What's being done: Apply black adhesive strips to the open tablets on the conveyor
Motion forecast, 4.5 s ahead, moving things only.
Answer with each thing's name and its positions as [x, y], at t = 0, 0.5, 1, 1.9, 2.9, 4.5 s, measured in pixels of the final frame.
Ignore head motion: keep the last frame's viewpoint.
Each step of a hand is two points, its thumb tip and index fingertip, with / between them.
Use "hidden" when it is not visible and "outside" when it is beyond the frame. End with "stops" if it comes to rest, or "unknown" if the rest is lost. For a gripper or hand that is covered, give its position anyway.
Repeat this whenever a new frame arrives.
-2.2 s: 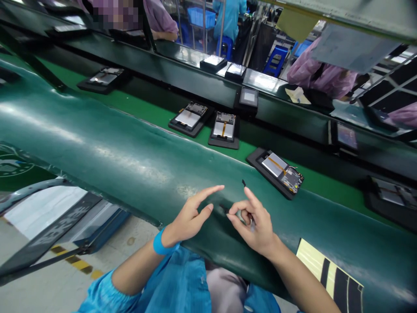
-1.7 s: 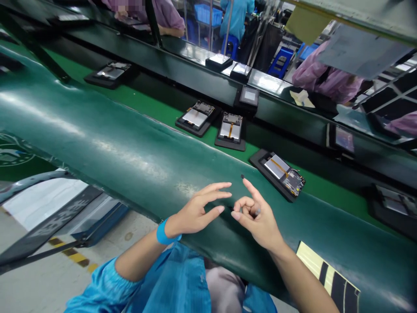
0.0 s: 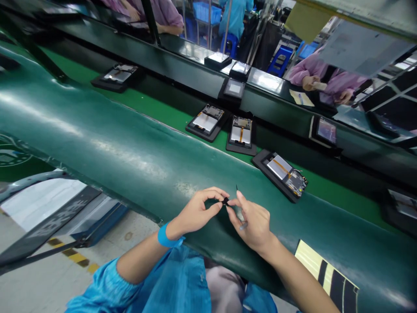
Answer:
small black adhesive strip: [237, 187] [243, 181] [236, 182] [236, 179] [262, 171] outside
small black adhesive strip: [225, 202] [227, 202] [226, 204] [224, 209] [245, 197] outside
small black adhesive strip: hidden hidden hidden [221, 210] [216, 200] hidden
small gray hand tool: [244, 224] [248, 221] [246, 214] [249, 215] hidden hidden
left hand: [222, 203]/[224, 207] [223, 205]/[224, 209] [221, 205]/[224, 208] [221, 213]/[222, 212] [216, 202]/[216, 203] unknown
right hand: [231, 209]/[239, 193] [236, 206]/[245, 186] [233, 210]/[238, 185] [231, 212]/[238, 181] [249, 199]/[262, 175] outside

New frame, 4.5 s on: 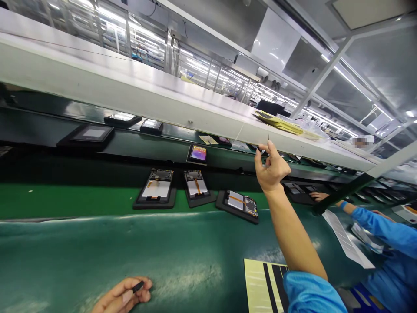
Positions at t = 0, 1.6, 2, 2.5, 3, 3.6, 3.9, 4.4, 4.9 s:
small black adhesive strip: [268, 139] [267, 147] [268, 149] [265, 147] hidden hidden hidden hidden hidden
small gray hand tool: hidden hidden hidden hidden hidden [219, 275] [178, 309] outside [180, 290]
right hand: [260, 151]/[268, 139] [269, 154]/[268, 152] [267, 151]/[266, 155] [267, 148]/[265, 152] [269, 146]/[275, 147] [197, 262]/[191, 264] [161, 293]/[156, 289] [159, 289]/[156, 290] [167, 273]/[161, 285]

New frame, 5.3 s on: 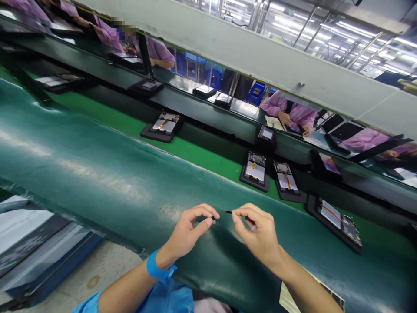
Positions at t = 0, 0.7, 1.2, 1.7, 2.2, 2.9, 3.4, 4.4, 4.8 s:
small black adhesive strip: [214, 218] [232, 144] [248, 76] [248, 83] hidden hidden hidden hidden hidden
small black adhesive strip: [229, 211] [251, 215] [252, 212] [254, 213] [278, 206] [270, 209] [269, 211] [289, 207] [319, 176]
small black adhesive strip: hidden hidden hidden hidden hidden [269, 211] [267, 212] [253, 202] [242, 181]
small gray hand tool: [252, 235] [274, 232] [272, 227] [275, 229] [301, 234] [284, 245] [277, 247] [316, 233] [333, 228]
left hand: [214, 218]/[215, 225] [237, 114]/[247, 114] [249, 83]/[254, 88] [248, 95]/[253, 90] [258, 185]/[260, 188] [265, 215]/[270, 218] [265, 213]/[268, 220] [249, 202]/[248, 213] [239, 182]/[241, 186]
right hand: [237, 215]/[233, 220] [258, 219]/[253, 224] [258, 216]/[252, 222] [261, 217]/[255, 223] [286, 214]/[278, 214] [274, 218]/[269, 217] [273, 220]/[267, 217] [294, 212]/[290, 216] [314, 198]/[313, 199]

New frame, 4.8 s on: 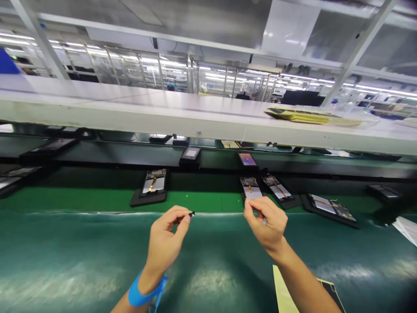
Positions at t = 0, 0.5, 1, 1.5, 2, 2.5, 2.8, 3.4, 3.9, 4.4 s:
small black adhesive strip: [245, 184] [253, 143] [250, 144] [249, 142] [248, 143] [248, 143] [249, 144] [248, 144] [245, 143] [247, 141]
small black adhesive strip: [192, 214] [188, 203] [191, 203] [192, 203] [193, 203] [197, 198] [200, 193] [200, 194] [199, 189] [213, 159]
left hand: [188, 216]/[192, 219] [184, 204]/[188, 207] [189, 204]/[191, 210] [189, 204]/[192, 211] [190, 204]/[192, 213] [193, 200]/[195, 206] [197, 194]/[200, 199] [196, 195]/[198, 203] [194, 191]/[197, 198] [207, 162]/[213, 161]
right hand: [249, 202]/[246, 204] [257, 147]/[252, 151] [254, 146]/[250, 149] [251, 144]/[249, 142] [252, 145]/[249, 145] [250, 152]/[249, 145] [254, 146]/[252, 150] [256, 145]/[253, 149] [249, 147]/[248, 144] [255, 167]/[253, 165]

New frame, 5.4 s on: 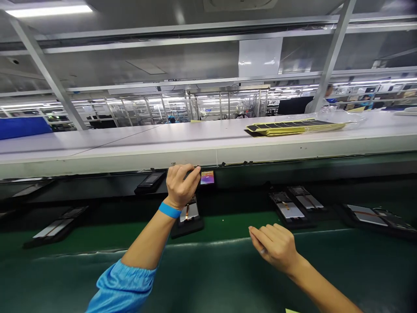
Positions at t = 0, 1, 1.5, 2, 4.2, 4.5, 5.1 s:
open tablet on black foam pad: [288, 209] [288, 209] [288, 209] [288, 209] [266, 237] [268, 237] [243, 246]
open tablet on black foam pad: [379, 219] [379, 219] [379, 219] [379, 219] [371, 209] [362, 206] [286, 204]
small black adhesive strip: [199, 167] [186, 165] hidden hidden hidden [204, 157] [204, 157]
right hand: [254, 230]/[251, 231] [283, 230]/[279, 231] [309, 224]/[311, 225] [310, 221]/[316, 222] [354, 208]/[354, 211] [360, 214]/[359, 217] [319, 211]/[322, 213]

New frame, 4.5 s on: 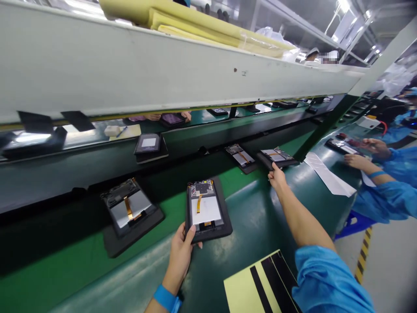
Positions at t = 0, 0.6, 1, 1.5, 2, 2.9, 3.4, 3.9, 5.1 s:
open tablet on black foam pad: [205, 208] [181, 232] [186, 232] [184, 234] [183, 230] [153, 270] hidden hidden hidden
open tablet on black foam pad: [240, 156] [240, 156] [240, 156] [248, 152] [261, 156] [297, 223] [297, 229] stops
open tablet on black foam pad: [276, 156] [221, 175] stops
open tablet on black foam pad: [129, 209] [129, 209] [129, 209] [129, 209] [129, 209] [129, 209] [129, 209] [131, 220] hidden
left hand: [197, 225]/[196, 222] [167, 257]/[166, 252] [172, 257]/[168, 251] [171, 257]/[167, 249] [173, 255]/[168, 248] outside unknown
right hand: [271, 162]/[270, 164] [247, 168]/[249, 169] [261, 157]/[261, 159] [253, 157]/[252, 159] [271, 169]/[267, 166] [318, 238]/[322, 240] [202, 203]/[208, 199] [181, 199]/[192, 191] outside

